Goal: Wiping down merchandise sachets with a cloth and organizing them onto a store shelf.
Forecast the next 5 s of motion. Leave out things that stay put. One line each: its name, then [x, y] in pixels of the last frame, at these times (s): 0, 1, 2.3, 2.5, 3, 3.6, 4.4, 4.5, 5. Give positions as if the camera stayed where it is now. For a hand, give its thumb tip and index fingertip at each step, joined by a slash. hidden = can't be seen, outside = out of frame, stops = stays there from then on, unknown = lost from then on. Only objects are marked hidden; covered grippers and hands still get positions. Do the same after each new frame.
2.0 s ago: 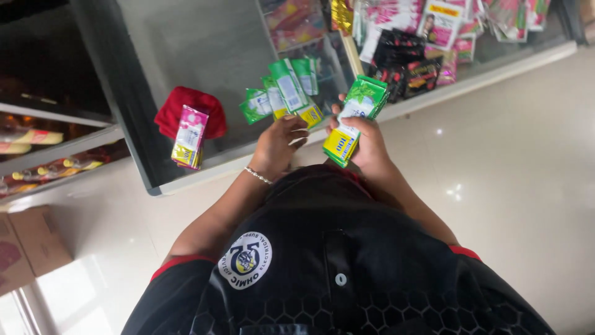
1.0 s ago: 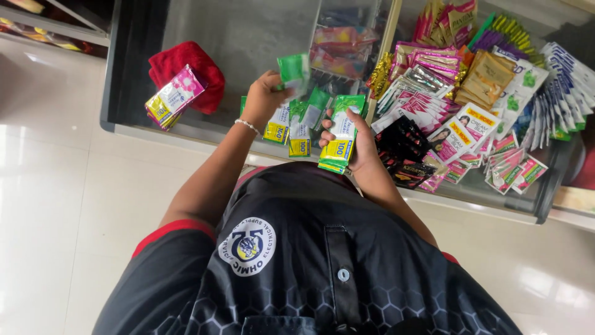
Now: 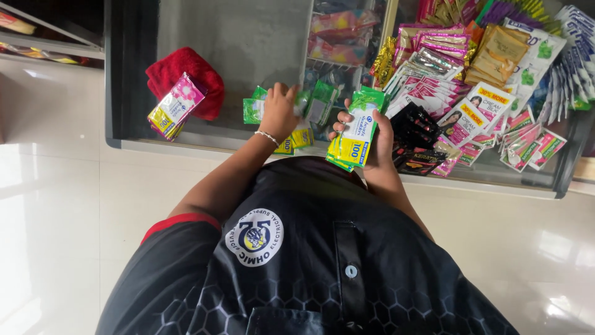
stack of green shampoo sachets: [357, 128] [334, 147] [363, 142] [356, 136] [338, 127] [339, 129] [340, 129] [343, 126] [344, 124]
green shampoo sachet: [300, 121] [344, 114] hidden hidden hidden hidden hidden hidden hidden
green shampoo sachet: [321, 103] hidden [320, 111] [334, 75] hidden hidden hidden hidden hidden
green shampoo sachet: [254, 111] [254, 111] [254, 111] [254, 111] [273, 129] [278, 116] [283, 122] [283, 122] [340, 132]
left hand: [299, 121]/[298, 86] [339, 106]/[349, 72] [316, 111]/[318, 89] [326, 94]/[327, 82] [287, 111]/[288, 96] [275, 111]/[283, 101] [267, 119]/[271, 108] [266, 114]/[271, 108] [330, 130]/[346, 110]
right hand: [376, 113]/[348, 102] [379, 118]/[332, 94] [376, 126]/[355, 120] [369, 115]/[346, 113] [349, 116]/[332, 104] [346, 118]/[327, 105] [347, 116]/[329, 104] [350, 114]/[332, 103] [357, 114]/[331, 101]

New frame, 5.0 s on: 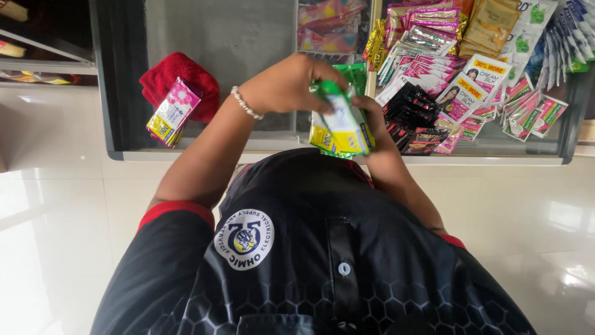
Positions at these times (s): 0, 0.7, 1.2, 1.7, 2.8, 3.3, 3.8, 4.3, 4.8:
stack of green shampoo sachets: [342, 110] [337, 121] [337, 125] [340, 155] [509, 260] [571, 276] outside outside outside
left hand: [329, 116]/[344, 94] [332, 96]/[340, 49] [347, 110]/[349, 67] [347, 144]/[359, 121] [523, 233]/[516, 233] [579, 264]/[575, 253] outside outside outside
right hand: [355, 98]/[327, 88] [349, 116]/[322, 105] [340, 119]/[321, 113] [330, 153]/[335, 135] [490, 266]/[523, 266] [575, 281]/outside outside outside outside

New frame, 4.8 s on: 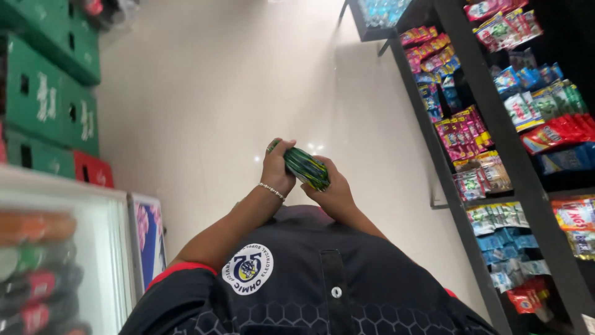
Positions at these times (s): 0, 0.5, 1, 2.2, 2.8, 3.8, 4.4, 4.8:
stack of green shampoo sachets: [302, 166] [373, 28] outside outside outside outside outside outside
left hand: [292, 143]/[281, 139] [365, 6]/[361, 7] outside outside outside outside stops
right hand: [302, 188]/[311, 161] [368, 44]/[384, 34] outside outside outside outside outside outside

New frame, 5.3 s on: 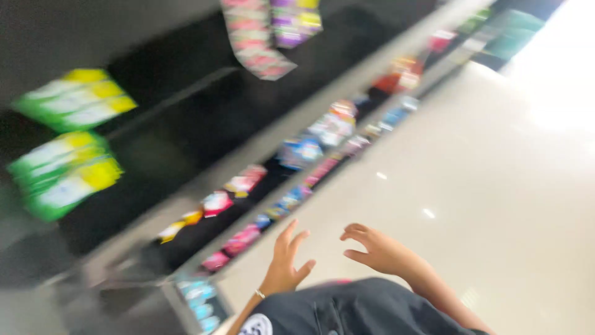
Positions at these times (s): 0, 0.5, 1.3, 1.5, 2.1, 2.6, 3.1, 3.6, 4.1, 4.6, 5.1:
left hand: [314, 263]/[305, 233] [543, 252]/[551, 251] outside outside outside outside outside outside outside outside outside
right hand: [346, 254]/[342, 241] [586, 324]/[587, 307] outside outside outside outside outside outside outside outside outside

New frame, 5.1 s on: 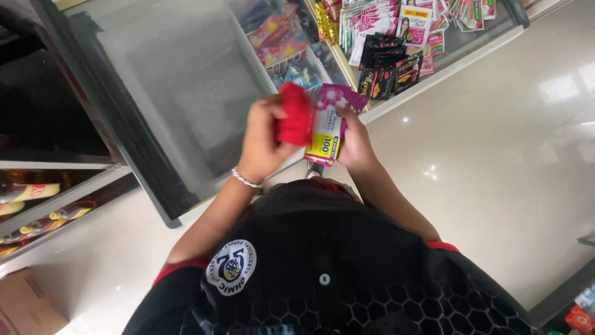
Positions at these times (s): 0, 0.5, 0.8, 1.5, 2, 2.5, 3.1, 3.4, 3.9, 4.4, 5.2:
red cloth: [294, 114] [345, 60] [340, 64] [364, 61] [377, 93] [339, 87] [258, 86] [242, 123] [293, 107] [296, 86] [315, 111]
stack of pink shampoo sachets: [331, 124] [379, 94] [398, 66] [410, 61] [410, 72] [349, 63] [329, 102] [304, 94] [317, 109] [324, 101] [320, 84]
left hand: [299, 135]/[282, 112] [370, 69]/[342, 39] [352, 41]/[352, 36] [377, 51]/[375, 44] [393, 102]/[404, 84] [381, 123]/[357, 64] [278, 77]/[261, 66] [245, 109]/[232, 100] [319, 126]/[293, 85] [314, 93]/[296, 62] [324, 111]/[318, 102]
right hand: [340, 108]/[322, 104] [364, 86]/[352, 79] [386, 59]/[375, 52] [393, 41]/[373, 63] [388, 79]/[373, 78] [343, 94]/[331, 85] [330, 106]/[321, 86] [309, 104]/[304, 82] [314, 97]/[301, 97] [322, 93]/[309, 86] [315, 84]/[300, 89]

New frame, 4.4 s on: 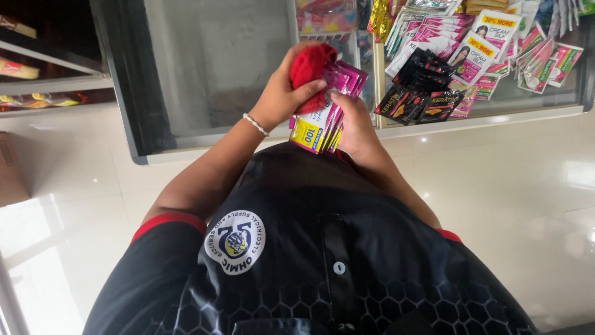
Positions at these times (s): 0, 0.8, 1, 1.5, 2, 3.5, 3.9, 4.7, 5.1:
red cloth: [311, 74] [314, 113] [313, 120] [326, 71] [265, 69] [283, 46] [327, 128] [324, 65] [255, 62]
stack of pink shampoo sachets: [328, 107] [333, 88] [325, 88] [339, 103] [354, 92] [337, 98] [323, 80] [331, 112] [350, 97]
pink shampoo sachet: hidden hidden hidden hidden hidden [302, 87] hidden hidden [327, 95]
left hand: [325, 91]/[319, 49] [322, 119]/[319, 108] [315, 134]/[319, 111] [351, 120]/[355, 67] [271, 63]/[260, 45] [297, 60]/[283, 28] [330, 140]/[337, 119] [337, 75]/[331, 36] [256, 52]/[250, 35]
right hand: [336, 93]/[326, 79] [330, 82]/[315, 79] [317, 126]/[310, 107] [335, 89]/[332, 67] [351, 86]/[351, 81] [330, 81]/[327, 79] [322, 124]/[332, 87] [339, 87]/[329, 81] [355, 76]/[348, 78]

